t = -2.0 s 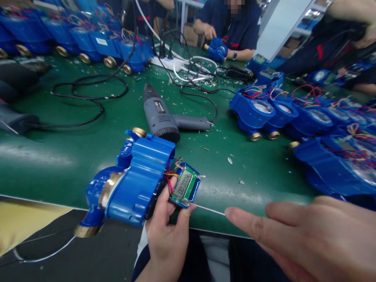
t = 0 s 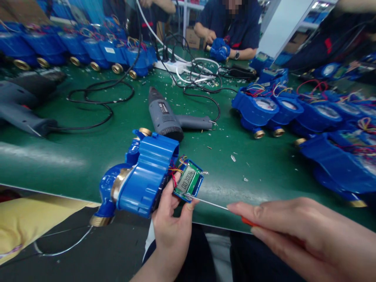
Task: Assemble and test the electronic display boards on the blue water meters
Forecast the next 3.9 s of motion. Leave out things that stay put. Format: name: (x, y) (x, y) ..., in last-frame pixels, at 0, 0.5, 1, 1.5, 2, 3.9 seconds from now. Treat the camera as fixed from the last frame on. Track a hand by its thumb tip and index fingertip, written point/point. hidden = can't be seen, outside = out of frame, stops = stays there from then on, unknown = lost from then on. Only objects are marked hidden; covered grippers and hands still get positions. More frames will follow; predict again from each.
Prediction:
orange-handled screwdriver: (246, 219) (245, 215) (240, 219) (230, 226) (227, 227) (225, 229)
right hand: (256, 223)/(229, 221) (259, 223)/(227, 211) (258, 225)/(228, 212) (248, 235)/(224, 216) (234, 237)/(220, 218) (239, 241)/(220, 222)

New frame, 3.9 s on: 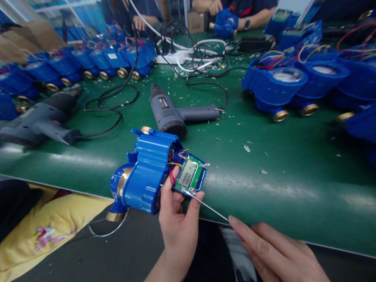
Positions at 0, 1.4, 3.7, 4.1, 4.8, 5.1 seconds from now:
orange-handled screwdriver: (238, 229) (172, 202) hidden (244, 223) (246, 223) (233, 225)
LCD display board in blue holder: (190, 175) (190, 163) (192, 178) stops
right hand: (255, 243)/(231, 221) (183, 191)/(185, 194) unknown

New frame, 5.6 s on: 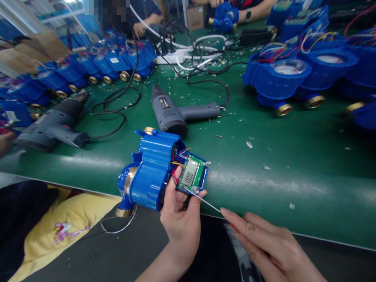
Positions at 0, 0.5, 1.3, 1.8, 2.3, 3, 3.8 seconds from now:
orange-handled screwdriver: (231, 222) (232, 220) (234, 218) (234, 214) (230, 216) (238, 215) (239, 212)
right hand: (246, 231)/(220, 212) (242, 232)/(219, 211) (244, 228)/(224, 211) (244, 222)/(222, 208) (240, 225)/(218, 207) (239, 217)/(215, 209) (242, 214)/(217, 206)

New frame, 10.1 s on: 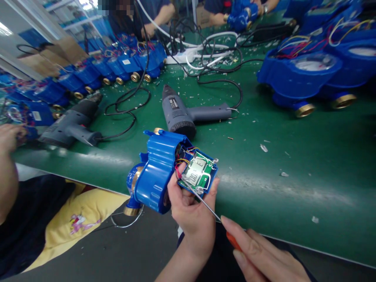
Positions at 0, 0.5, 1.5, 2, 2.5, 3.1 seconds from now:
LCD display board in blue holder: (199, 173) (199, 176) (203, 170) (204, 170) stops
left hand: (216, 178)/(184, 166) (219, 185)/(185, 168) (220, 189)/(189, 170) (219, 190)/(190, 172) (222, 189)/(196, 170) (218, 197)/(191, 174)

